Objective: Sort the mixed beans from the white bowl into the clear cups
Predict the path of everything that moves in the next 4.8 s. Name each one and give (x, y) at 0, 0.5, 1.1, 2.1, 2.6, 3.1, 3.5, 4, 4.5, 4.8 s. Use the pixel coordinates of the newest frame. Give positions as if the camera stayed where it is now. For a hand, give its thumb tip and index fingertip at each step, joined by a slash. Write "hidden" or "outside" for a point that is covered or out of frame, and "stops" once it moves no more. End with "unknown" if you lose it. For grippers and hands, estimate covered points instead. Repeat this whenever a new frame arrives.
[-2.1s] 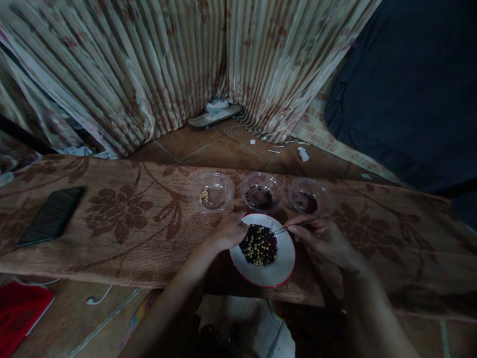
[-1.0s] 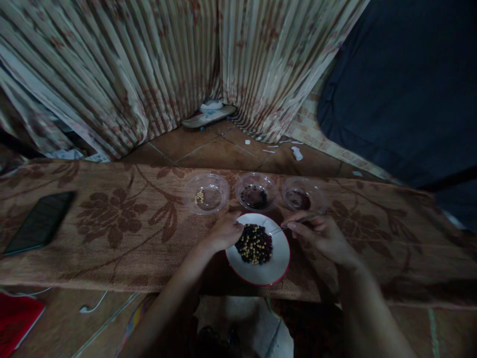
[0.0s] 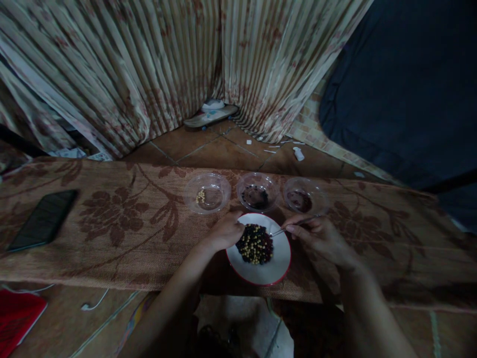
metal tweezers: (295, 225) (337, 206) (334, 201) (293, 226) (308, 218) (336, 198) (294, 229) stops
right hand: (286, 228)/(283, 230) (326, 205)/(322, 206) (333, 198)/(332, 200) (285, 231)/(283, 232) (303, 221)/(302, 219) (329, 200)/(328, 200) (291, 233)/(287, 233) (288, 232)/(285, 233) (293, 229)/(289, 229) (289, 232)/(285, 232)

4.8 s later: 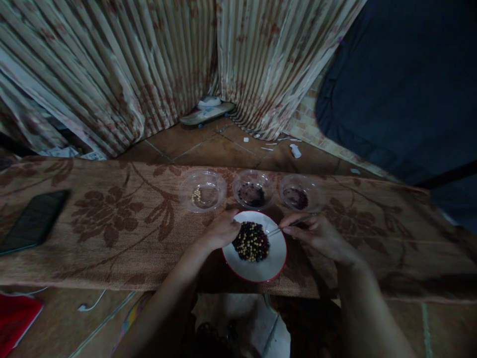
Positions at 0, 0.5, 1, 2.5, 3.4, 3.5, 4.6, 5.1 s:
metal tweezers: (291, 224) (290, 224) (342, 198) (289, 226) (290, 225) (291, 224) (283, 220) (280, 221)
right hand: (284, 229)/(281, 230) (284, 229)/(281, 229) (330, 195)/(330, 197) (282, 230)/(279, 232) (283, 228)/(280, 231) (286, 227)/(284, 228) (277, 224)/(273, 225) (272, 226)/(268, 228)

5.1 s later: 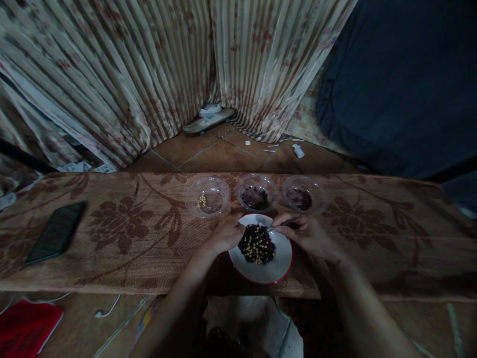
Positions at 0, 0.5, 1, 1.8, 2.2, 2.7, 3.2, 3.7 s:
metal tweezers: (284, 223) (286, 223) (294, 197) (288, 221) (288, 222) (290, 223) stops
right hand: (276, 228)/(273, 230) (278, 227)/(276, 229) (285, 196)/(285, 196) (280, 224)/(277, 226) (281, 225)/(279, 227) (281, 227)/(279, 229) stops

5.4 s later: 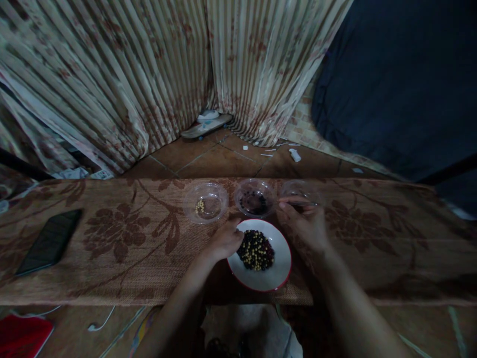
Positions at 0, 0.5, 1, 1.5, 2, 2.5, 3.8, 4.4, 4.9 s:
metal tweezers: (291, 203) (283, 224) (283, 225) (284, 224) (293, 203) (283, 225) (291, 211) (295, 215) (283, 228)
right hand: (282, 203)/(281, 203) (279, 228)/(278, 229) (276, 230)/(275, 232) (279, 228)/(279, 230) (285, 202)/(284, 203) (278, 227)/(276, 228) (286, 210)/(284, 213) (288, 215)/(288, 219) (279, 231)/(277, 234)

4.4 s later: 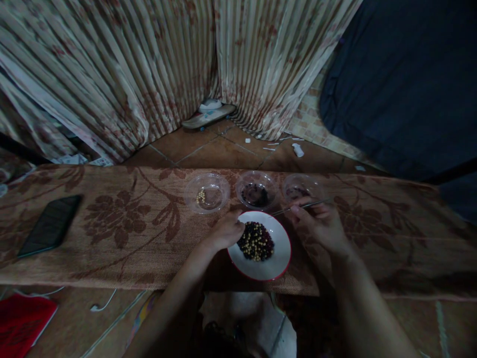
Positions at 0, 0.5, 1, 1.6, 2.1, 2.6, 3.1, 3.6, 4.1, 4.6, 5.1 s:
metal tweezers: (297, 208) (285, 221) (286, 222) (287, 222) (296, 215) (247, 184) (292, 195) (288, 245) (285, 239) (269, 243) (268, 244)
left hand: (241, 224)/(247, 223) (241, 225)/(248, 222) (241, 225)/(248, 223) (241, 225)/(248, 222) (240, 225)/(247, 224) (241, 226)/(248, 225) (242, 228)/(247, 226) (235, 253)/(234, 234) (242, 270)/(237, 252) (245, 271)/(240, 259) (244, 269)/(240, 258)
right hand: (291, 207)/(290, 212) (280, 224)/(278, 227) (280, 225)/(278, 229) (280, 226)/(278, 229) (285, 217)/(283, 220) (238, 185)/(236, 187) (287, 192)/(287, 196) (278, 246)/(270, 243) (275, 245)/(270, 242) (259, 249)/(254, 248) (257, 248)/(251, 248)

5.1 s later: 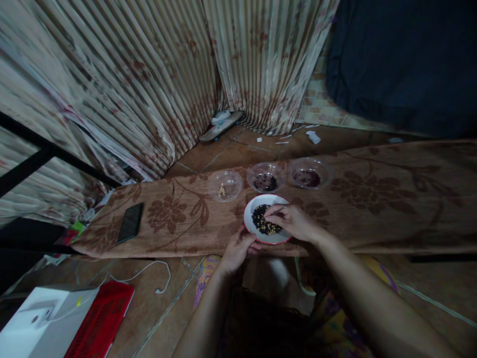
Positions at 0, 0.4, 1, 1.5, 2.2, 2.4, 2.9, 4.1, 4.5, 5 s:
metal tweezers: (275, 214) (276, 194) (278, 183) (275, 214) (274, 214) (276, 206) (244, 174) (274, 205) stops
right hand: (266, 217)/(263, 219) (267, 197)/(266, 199) (269, 185)/(269, 185) (267, 222)/(266, 224) (265, 221)/(265, 224) (269, 211)/(268, 213) (236, 177)/(237, 179) (268, 209)/(266, 213) stops

